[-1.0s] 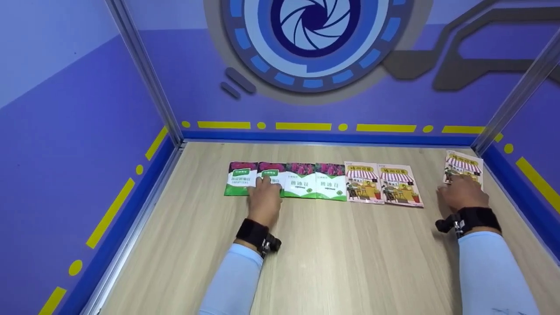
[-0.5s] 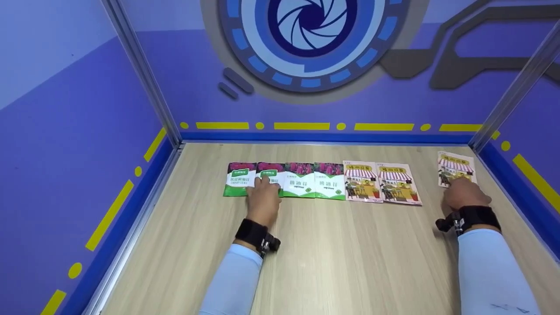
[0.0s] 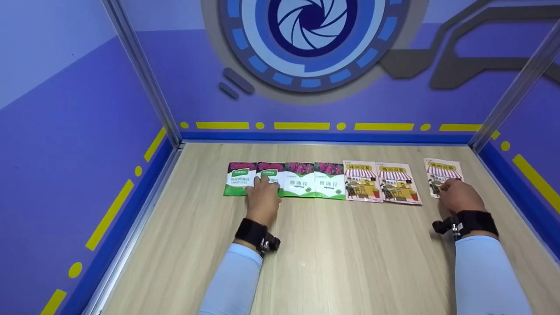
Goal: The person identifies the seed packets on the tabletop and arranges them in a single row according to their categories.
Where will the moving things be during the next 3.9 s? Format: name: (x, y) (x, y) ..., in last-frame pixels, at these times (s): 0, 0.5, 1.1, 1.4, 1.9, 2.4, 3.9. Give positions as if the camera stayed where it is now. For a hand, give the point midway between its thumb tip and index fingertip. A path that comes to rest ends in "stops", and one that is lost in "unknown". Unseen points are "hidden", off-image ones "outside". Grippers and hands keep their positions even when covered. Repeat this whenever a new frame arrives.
pink seed packet with striped awning picture: (445, 179) (435, 184) stops
right hand: (444, 196) (438, 201) (434, 201) (432, 195) (391, 187) (361, 197) (361, 203)

